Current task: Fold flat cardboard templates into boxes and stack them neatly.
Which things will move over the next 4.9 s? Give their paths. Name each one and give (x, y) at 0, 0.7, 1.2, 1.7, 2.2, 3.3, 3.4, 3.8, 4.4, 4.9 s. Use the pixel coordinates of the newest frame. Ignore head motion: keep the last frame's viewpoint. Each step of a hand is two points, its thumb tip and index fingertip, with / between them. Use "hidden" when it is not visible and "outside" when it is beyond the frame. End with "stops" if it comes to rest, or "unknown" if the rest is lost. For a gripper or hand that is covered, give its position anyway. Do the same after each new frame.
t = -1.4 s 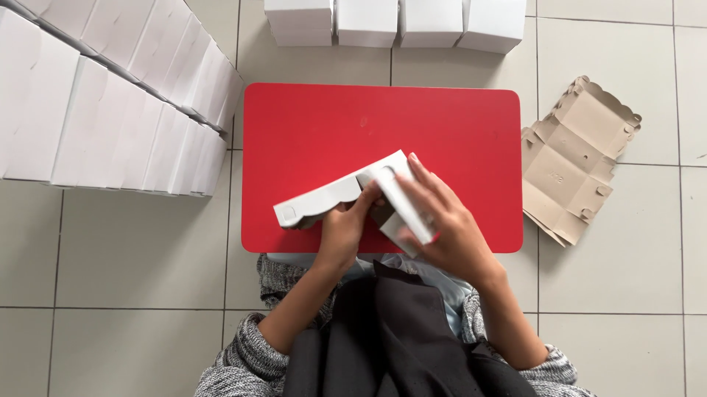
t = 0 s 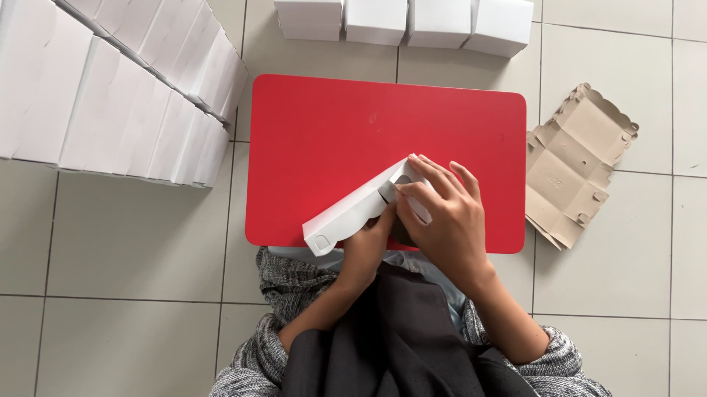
white cardboard box: (376, 207) (384, 206) (389, 197) (400, 196) (381, 193) (385, 180) (390, 174) (411, 207) (404, 204) (400, 194)
left hand: (397, 192)/(399, 191) (407, 236)/(410, 201) (419, 232)/(423, 207) (429, 234)/(435, 221) (412, 212)/(413, 205) (406, 227)/(396, 186) (402, 264)/(409, 223) (300, 196)/(318, 152) (379, 201)/(377, 153) (381, 202)/(364, 148)
right hand: (402, 194)/(403, 195) (405, 195)/(403, 193) (404, 196)/(410, 172) (418, 181)/(421, 152) (419, 215)/(432, 201) (421, 208)/(423, 187) (440, 193)/(448, 172) (481, 158)/(467, 156) (421, 280)/(418, 203) (409, 254)/(406, 215)

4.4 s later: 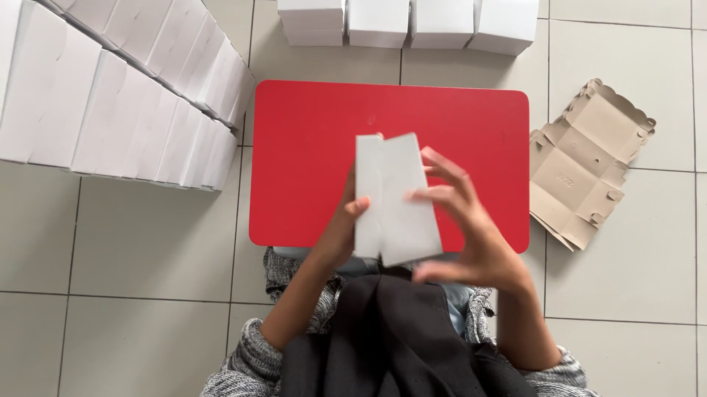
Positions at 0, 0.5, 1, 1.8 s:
white cardboard box: (394, 198) (392, 189) (378, 178) (335, 60)
left hand: (369, 196)/(371, 149) (372, 197)/(358, 145) (379, 223)/(398, 169) (296, 58)/(290, 46)
right hand: (410, 273)/(406, 197) (403, 249)/(397, 209) (414, 191)/(435, 164) (376, 73)/(383, 55)

